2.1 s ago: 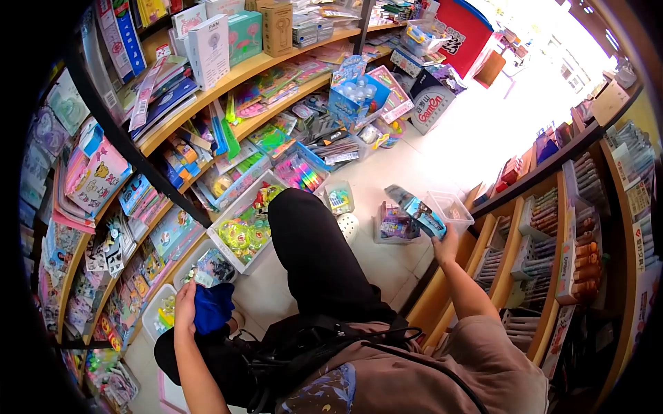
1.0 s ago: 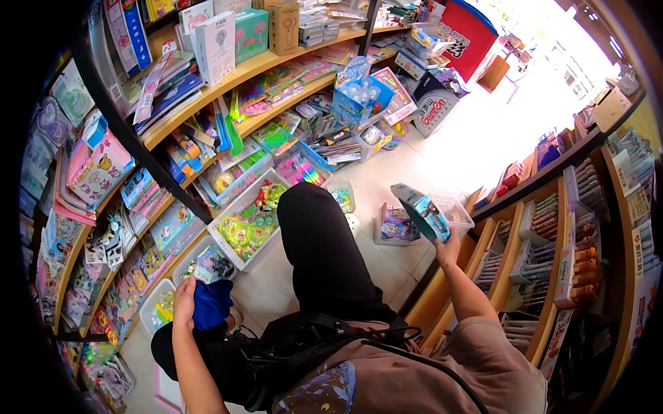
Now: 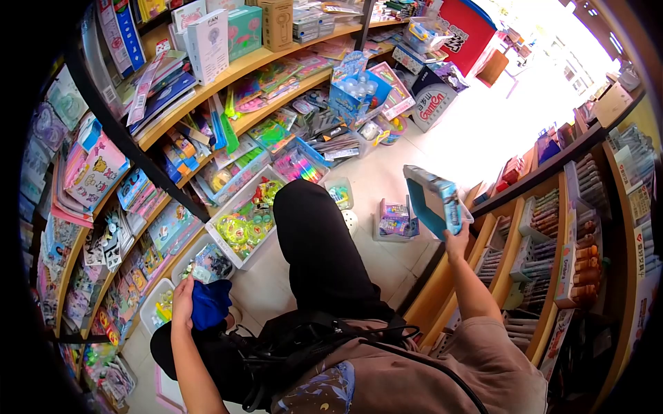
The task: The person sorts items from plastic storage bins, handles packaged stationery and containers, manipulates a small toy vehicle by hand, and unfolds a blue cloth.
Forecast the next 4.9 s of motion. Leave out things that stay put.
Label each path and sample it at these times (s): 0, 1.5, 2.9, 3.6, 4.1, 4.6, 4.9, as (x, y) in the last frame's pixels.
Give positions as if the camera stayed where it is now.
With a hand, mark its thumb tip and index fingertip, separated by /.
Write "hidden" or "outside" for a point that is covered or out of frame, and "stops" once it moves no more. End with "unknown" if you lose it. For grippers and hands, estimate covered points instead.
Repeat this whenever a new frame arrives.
blue cardboard display box: (432, 202) (421, 208) (430, 202) (436, 199) (369, 118) (209, 201) (220, 215)
dark blue cloth: (210, 302) (210, 303) (210, 304) (211, 304) (211, 297) (219, 285) (237, 287)
left hand: (188, 275)/(196, 278) (189, 274)/(198, 280) (188, 276)/(196, 280) (189, 276)/(197, 280) (191, 273)/(202, 277) (196, 259)/(208, 255) (217, 261)/(224, 258)
right hand: (447, 230)/(456, 222) (440, 235)/(447, 225) (444, 228)/(454, 221) (457, 229)/(460, 221) (408, 164)/(396, 159) (270, 217)/(262, 211) (273, 232)/(272, 224)

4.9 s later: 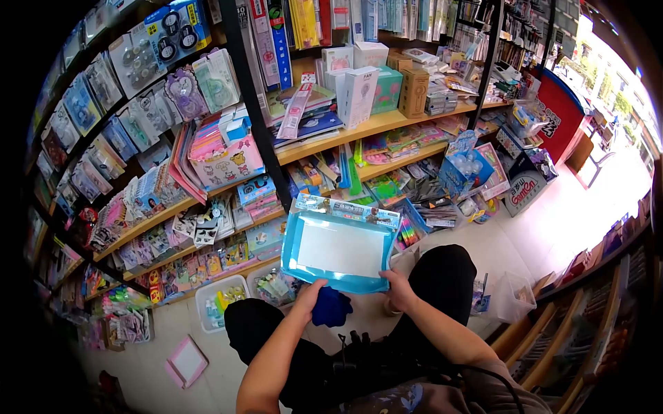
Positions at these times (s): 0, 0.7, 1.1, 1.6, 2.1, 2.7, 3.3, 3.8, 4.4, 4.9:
blue cardboard display box: (340, 244) (351, 254) (346, 252) (355, 248) (356, 245) (348, 244) (356, 251) (341, 271) (342, 274) (343, 276)
dark blue cloth: (330, 307) (333, 314) (332, 312) (335, 308) (336, 308) (334, 305) (331, 309) (315, 322) (319, 320) (323, 318)
left hand: (324, 280)/(327, 280) (333, 290)/(332, 287) (330, 286)/(330, 285) (331, 281)/(330, 279) (333, 282)/(332, 279) (331, 279)/(330, 278) (326, 282)/(325, 281) (312, 297)/(312, 297) (317, 296)/(318, 300) (321, 295)/(321, 298)
right hand: (382, 272)/(380, 266) (345, 281)/(344, 275) (353, 269)/(355, 266) (412, 255)/(414, 251) (356, 269)/(359, 263) (374, 251)/(374, 252) (497, 242)/(497, 242) (498, 269)/(499, 271) (493, 292)/(494, 294) (487, 298)/(488, 300)

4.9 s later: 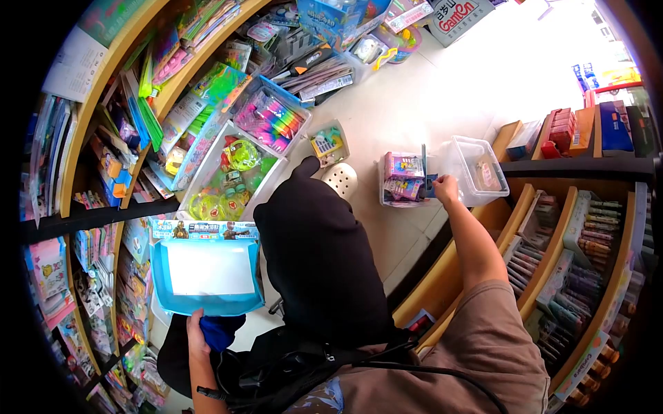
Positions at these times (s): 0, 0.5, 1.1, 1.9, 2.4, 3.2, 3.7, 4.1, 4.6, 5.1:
blue cardboard display box: (207, 267) (209, 265) (205, 267) (134, 342) (125, 407) (194, 397) (183, 389) stops
dark blue cloth: (220, 330) (220, 329) (220, 326) (207, 326) (227, 308) (253, 301) (255, 305) (255, 299) (264, 299) (255, 310)
left hand: (199, 310)/(205, 303) (200, 308)/(206, 302) (197, 307)/(206, 300) (179, 316)/(187, 305) (147, 370)/(154, 355) (209, 395)/(209, 390) (185, 349)/(190, 342) (199, 343)/(204, 337) (208, 349)/(213, 343) (190, 362)/(194, 356)
right hand: (433, 182)/(435, 184) (437, 178)/(436, 179) (439, 189)/(443, 181) (229, 343)/(206, 311) (228, 309)/(224, 306) (256, 306)/(259, 295) (258, 316)/(265, 299) (261, 310)/(263, 291) (275, 308)/(277, 289) (262, 316)/(261, 298)

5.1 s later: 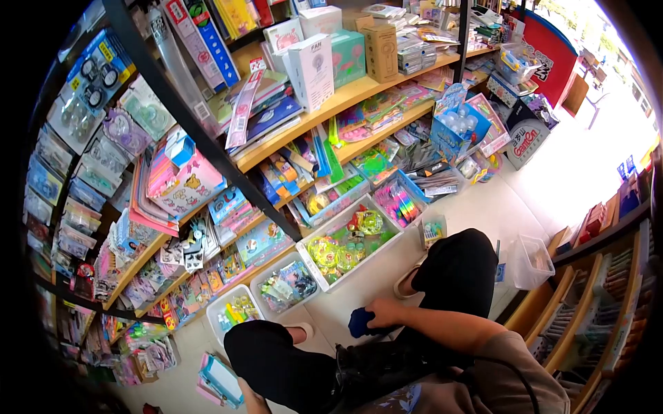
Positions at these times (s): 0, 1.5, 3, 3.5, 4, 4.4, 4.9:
dark blue cloth: (364, 322) hidden hidden hidden hidden (339, 299) (341, 301)

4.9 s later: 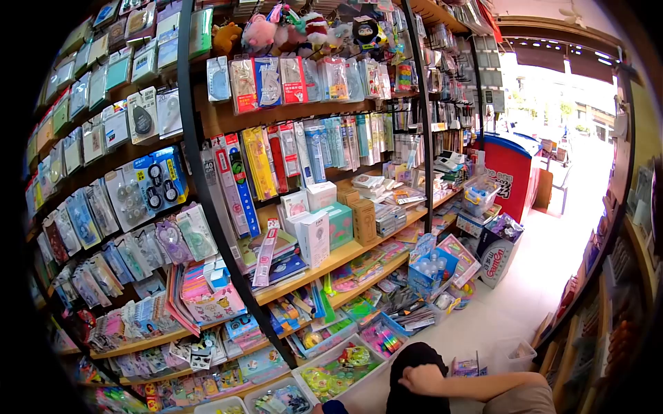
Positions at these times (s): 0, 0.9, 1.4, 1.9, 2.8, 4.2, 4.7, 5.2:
dark blue cloth: (334, 408) outside outside outside outside outside outside outside
clear bin of purple packets: (467, 366) (467, 366) (467, 366) (469, 361) (484, 387) (497, 369) stops
left hand: outside/(325, 408) outside/(316, 412) outside outside outside outside outside outside
right hand: (400, 382)/(409, 378) (458, 393)/(455, 398) (460, 395)/(456, 401) (459, 387)/(457, 389) (477, 409)/(475, 409) (464, 371)/(464, 371) (438, 361)/(438, 364) (425, 354)/(428, 353)

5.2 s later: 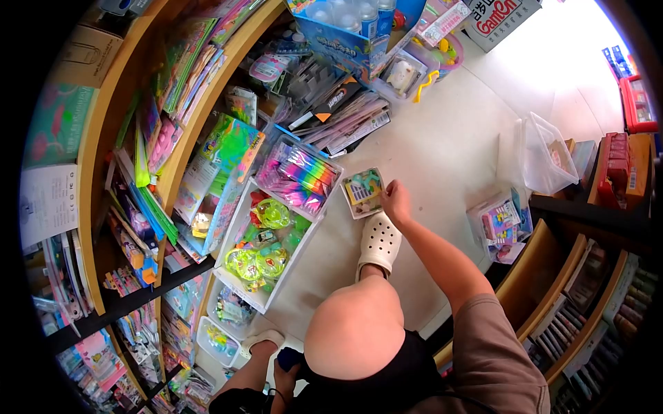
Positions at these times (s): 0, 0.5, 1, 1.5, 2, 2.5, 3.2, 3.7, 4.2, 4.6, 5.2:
small clear box of erasers: (365, 193) (407, 184) (462, 166) stops
right hand: (381, 192)/(387, 187) (426, 192)/(426, 194) (426, 185)/(425, 186) (381, 156)/(380, 145) (400, 146)/(399, 130) (398, 167)/(393, 158) (390, 166)/(392, 165) (419, 175)/(418, 174) (452, 165)/(456, 164) (394, 174)/(396, 172) (418, 169)/(421, 169)

